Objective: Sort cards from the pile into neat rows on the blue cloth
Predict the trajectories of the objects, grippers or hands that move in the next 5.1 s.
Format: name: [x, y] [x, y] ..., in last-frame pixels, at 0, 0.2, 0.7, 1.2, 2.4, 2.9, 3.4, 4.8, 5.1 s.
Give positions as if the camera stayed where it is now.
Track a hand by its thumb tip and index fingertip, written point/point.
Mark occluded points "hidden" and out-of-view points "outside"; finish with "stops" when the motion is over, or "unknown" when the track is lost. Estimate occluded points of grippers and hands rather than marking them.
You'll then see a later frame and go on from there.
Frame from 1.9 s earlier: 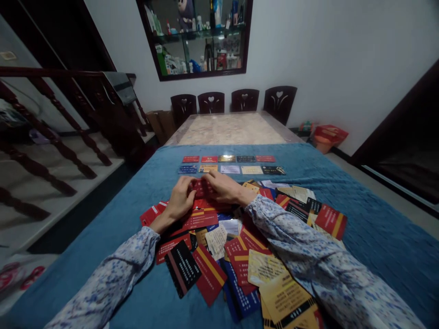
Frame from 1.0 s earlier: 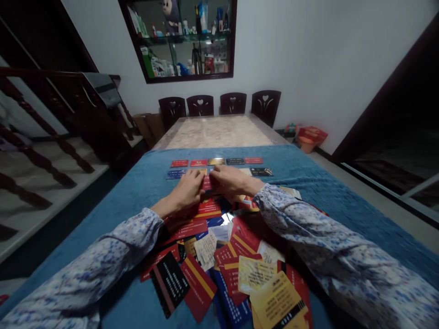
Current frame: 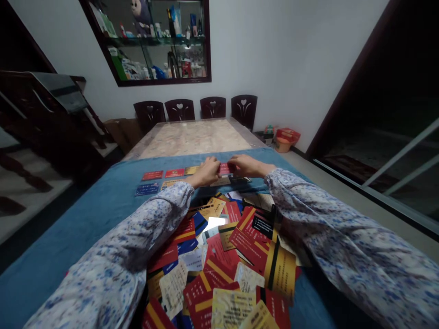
red card with white text: [224, 169] [228, 165] [232, 164] stops
red card with yellow stripe: [292, 228] [292, 228] [292, 228] [292, 228] [292, 228] [292, 228] [292, 228] [283, 214] [284, 214]
left hand: [218, 175]/[219, 172] [222, 171]/[223, 169] [225, 170]/[227, 167] [224, 170]/[227, 169] [225, 169]/[228, 169] [229, 173]/[233, 170] [238, 186]/[247, 181] [280, 233]/[274, 228] [277, 227]/[272, 221]
right hand: [235, 172]/[231, 171] [238, 169]/[234, 168] [240, 167]/[236, 166] [240, 168]/[236, 167] [243, 167]/[238, 165] [253, 169]/[245, 167] [264, 179]/[256, 177] [282, 211]/[274, 210] [284, 222]/[276, 211]

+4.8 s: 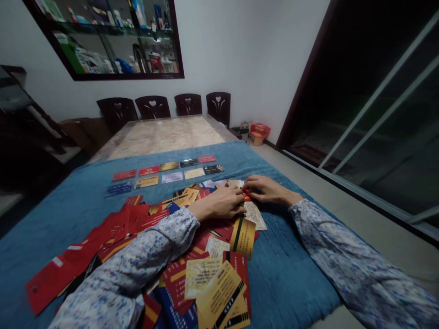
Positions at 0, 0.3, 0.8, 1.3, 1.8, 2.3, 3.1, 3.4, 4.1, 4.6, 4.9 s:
red card with yellow stripe: [247, 195] [248, 195] [249, 196] [244, 187] [243, 186] [239, 183] [233, 181] [220, 180] [173, 184] [139, 179] [124, 178]
left hand: [245, 210]/[241, 208] [243, 207]/[240, 203] [241, 200]/[238, 203] [226, 191]/[242, 185] [226, 192]/[242, 182] [224, 185]/[235, 176] [222, 186]/[228, 174] [210, 188]/[215, 177] [166, 193]/[174, 183] [134, 190]/[143, 182] [123, 187]/[130, 182]
right hand: [247, 193]/[242, 194] [249, 202]/[243, 194] [252, 198]/[246, 197] [252, 188]/[243, 185] [252, 187]/[242, 183] [246, 189]/[240, 178] [239, 186]/[232, 171] [227, 187]/[219, 173] [188, 189]/[183, 183] [157, 184]/[155, 179] [144, 181]/[143, 178]

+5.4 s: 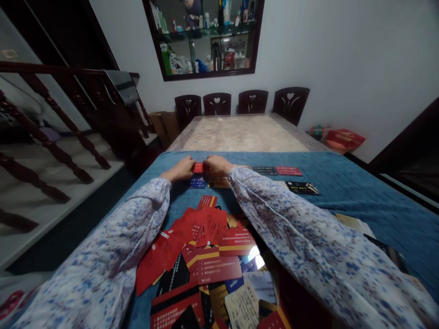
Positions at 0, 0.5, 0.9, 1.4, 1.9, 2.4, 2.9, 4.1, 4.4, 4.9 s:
cream patterned card: [420, 303] [420, 303] [420, 303] [420, 303] [420, 303] [420, 303] [420, 303] [420, 303] [417, 300] [416, 284]
left hand: [190, 173]/[195, 170] [189, 174]/[193, 173] [190, 174]/[193, 173] [190, 174]/[192, 172] [191, 169]/[195, 165] [219, 168]/[225, 165] [265, 182]/[276, 179] [368, 275]/[385, 283] [374, 265]/[380, 267] [403, 292]/[377, 279]

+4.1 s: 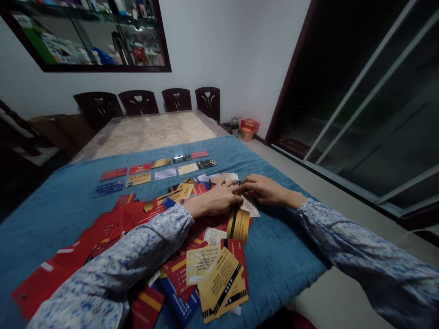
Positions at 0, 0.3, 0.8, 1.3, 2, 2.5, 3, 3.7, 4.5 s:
cream patterned card: [250, 207] [248, 206] [247, 199] [243, 195] [241, 190] [240, 185] [238, 182] [238, 178] [219, 174]
left hand: [232, 205]/[240, 205] [235, 198]/[240, 198] [243, 205]/[237, 205] [242, 204]/[236, 200] [235, 198]/[233, 201] [226, 191]/[239, 190] [223, 188]/[239, 176] [224, 185]/[237, 176] [207, 177]/[213, 170]
right hand: [248, 191]/[240, 193] [254, 197]/[235, 195] [252, 198]/[242, 192] [252, 195]/[235, 190] [250, 191]/[237, 190] [250, 183]/[240, 181] [248, 182]/[240, 177] [244, 184]/[237, 172] [224, 175]/[217, 166]

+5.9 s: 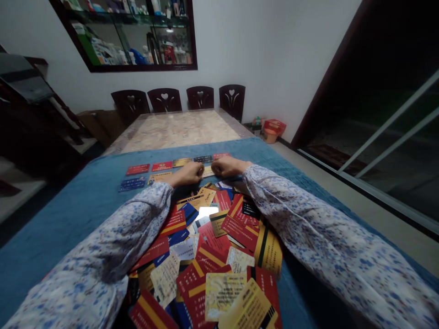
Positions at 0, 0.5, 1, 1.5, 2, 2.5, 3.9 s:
left hand: [199, 178]/[200, 177] [199, 177]/[200, 177] [200, 176]/[204, 176] [200, 175]/[205, 176] [205, 173]/[207, 172] [222, 181]/[226, 180] [264, 206]/[259, 198]
right hand: [221, 173]/[215, 173] [220, 174]/[211, 172] [219, 173]/[212, 174] [220, 174]/[211, 174] [228, 170]/[222, 168] [249, 176]/[241, 174] [273, 202]/[263, 200]

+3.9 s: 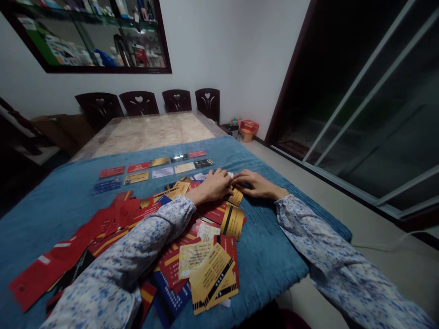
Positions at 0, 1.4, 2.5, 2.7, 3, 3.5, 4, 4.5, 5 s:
gold card with black stripe: [235, 196] [234, 183] [231, 176] [231, 175] [230, 172] [223, 175] [215, 177] [213, 178] [209, 180]
left hand: [232, 193]/[228, 186] [225, 189]/[227, 192] [223, 180]/[227, 183] [221, 181]/[226, 183] [217, 179]/[221, 181] [212, 181]/[213, 180] [202, 180]/[208, 167] [204, 185]/[212, 181] [197, 182]/[205, 176]
right hand: [238, 187]/[231, 187] [239, 182]/[233, 184] [235, 180]/[229, 176] [235, 179]/[228, 175] [234, 177]/[229, 168] [224, 179]/[220, 178] [223, 177]/[215, 176] [217, 179]/[211, 177] [217, 185]/[208, 172]

